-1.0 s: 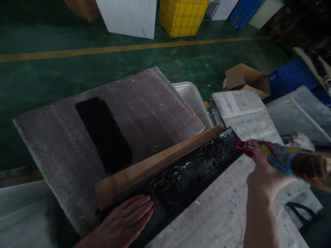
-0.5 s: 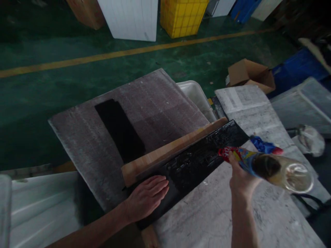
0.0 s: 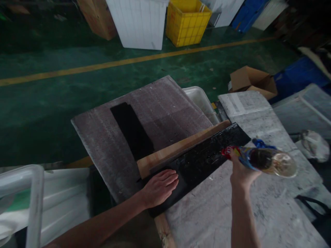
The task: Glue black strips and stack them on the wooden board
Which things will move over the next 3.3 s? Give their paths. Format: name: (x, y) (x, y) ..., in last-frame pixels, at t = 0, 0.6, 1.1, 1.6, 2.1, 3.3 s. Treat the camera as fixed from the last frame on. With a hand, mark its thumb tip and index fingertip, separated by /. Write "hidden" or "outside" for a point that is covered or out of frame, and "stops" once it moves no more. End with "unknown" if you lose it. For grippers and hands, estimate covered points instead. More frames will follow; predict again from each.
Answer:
glue bottle with red cap: (260, 160) (210, 181) (205, 179) (223, 187) (253, 158) outside
right hand: (229, 151)/(247, 150) (186, 167)/(196, 156) (181, 166)/(193, 158) (196, 167)/(207, 161) (230, 147)/(241, 149) outside

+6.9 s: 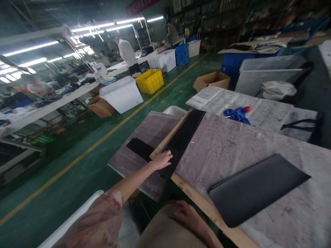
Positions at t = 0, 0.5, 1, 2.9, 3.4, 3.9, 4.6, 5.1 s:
black strip: (169, 168) (168, 168) (167, 173) (164, 159) (159, 159) (158, 153) stops
left hand: (171, 163)/(172, 159) (172, 163)/(172, 159) (171, 163)/(171, 159) (171, 155)/(171, 155) (161, 138)/(166, 140) (145, 146)/(150, 143) (154, 148)/(153, 152) (153, 149)/(151, 152)
right hand: (178, 213)/(177, 204) (167, 180)/(170, 181) (161, 186)/(163, 190) unknown

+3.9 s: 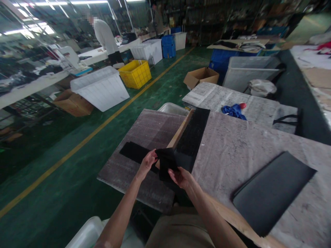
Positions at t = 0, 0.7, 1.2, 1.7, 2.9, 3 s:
left hand: (154, 156)/(155, 150) (161, 156)/(159, 160) (160, 157)/(158, 161) (158, 156)/(157, 158) (159, 157)/(158, 151) (160, 157)/(161, 149)

